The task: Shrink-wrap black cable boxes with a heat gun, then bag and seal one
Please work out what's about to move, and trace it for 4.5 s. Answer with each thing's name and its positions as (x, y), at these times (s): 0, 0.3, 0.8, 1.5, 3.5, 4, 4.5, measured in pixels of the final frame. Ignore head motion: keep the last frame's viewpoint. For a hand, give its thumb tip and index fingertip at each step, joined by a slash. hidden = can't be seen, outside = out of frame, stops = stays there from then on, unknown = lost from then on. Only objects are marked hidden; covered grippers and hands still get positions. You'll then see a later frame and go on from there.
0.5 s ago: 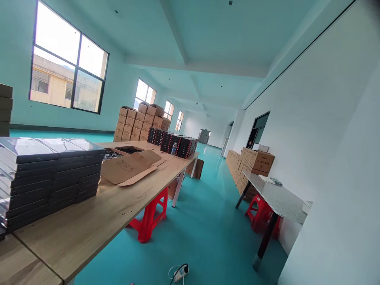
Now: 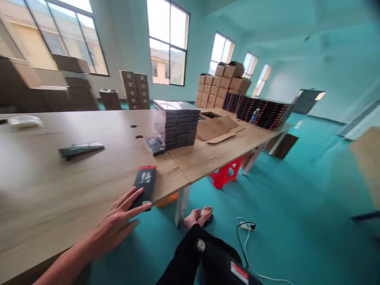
black cable box: hidden (136, 193) (138, 195) (151, 200) (196, 211) (196, 212) (194, 208)
dark heat gun with red label: hidden hidden (225, 272) (223, 272) hidden (292, 281) (262, 272)

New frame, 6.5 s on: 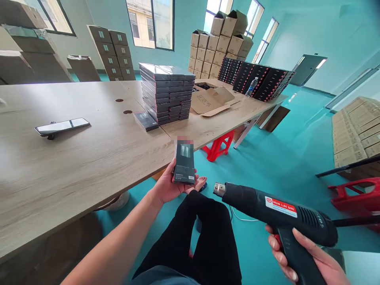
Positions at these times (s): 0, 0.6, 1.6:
black cable box: (185, 160) (189, 160) (174, 150)
dark heat gun with red label: (279, 211) (269, 192) (249, 198)
left hand: (176, 159)/(193, 164) (181, 165)/(191, 166) (171, 159)/(182, 153)
right hand: (283, 235)/(268, 229) (276, 208)/(263, 210) (256, 215)/(240, 211)

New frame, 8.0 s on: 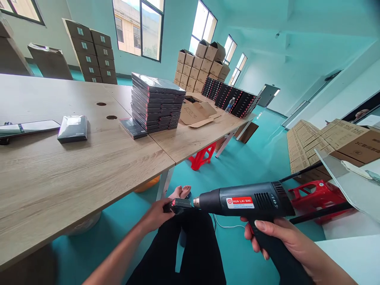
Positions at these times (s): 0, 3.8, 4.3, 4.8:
black cable box: (180, 206) hidden hidden (173, 209)
dark heat gun with red label: (246, 203) (207, 202) (216, 215) (226, 229)
right hand: (250, 218)/(241, 221) (210, 223)/(210, 234) unknown

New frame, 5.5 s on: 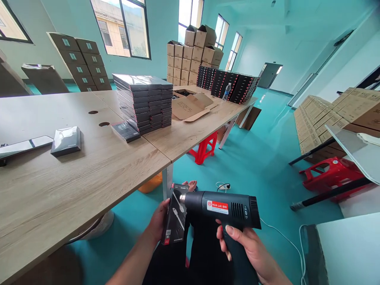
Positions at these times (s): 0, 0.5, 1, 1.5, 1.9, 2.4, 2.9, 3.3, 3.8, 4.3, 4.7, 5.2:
black cable box: (176, 215) (176, 215) (175, 215) (175, 215) (173, 218) (171, 212) (169, 208) (170, 207) (168, 201) (174, 215) (176, 220) (176, 219)
dark heat gun with red label: (223, 209) (227, 210) (232, 210) (236, 206) (226, 204) (218, 220) (215, 214) (220, 216) (223, 230) (240, 208) (224, 206) (224, 195)

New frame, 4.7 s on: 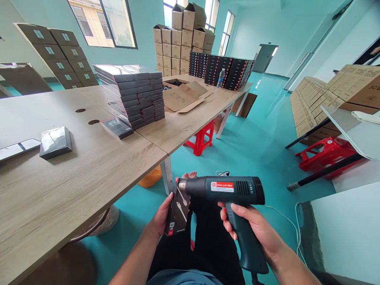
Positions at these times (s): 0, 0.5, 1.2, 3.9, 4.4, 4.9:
black cable box: (179, 208) (179, 207) (175, 206) (167, 202) (168, 200) (170, 202)
dark heat gun with red label: (224, 190) (223, 180) (205, 189) (223, 203) (229, 210) (223, 214)
left hand: (175, 193)/(188, 197) (174, 193)/(185, 198) (171, 191)/(183, 193) (163, 198)/(164, 192) (165, 202)/(165, 196) (169, 204)/(170, 200)
right hand: (232, 201)/(222, 202) (220, 197)/(217, 207) (211, 211)/(212, 221) (228, 216)/(219, 218) (235, 227)/(227, 226) (228, 231)/(220, 230)

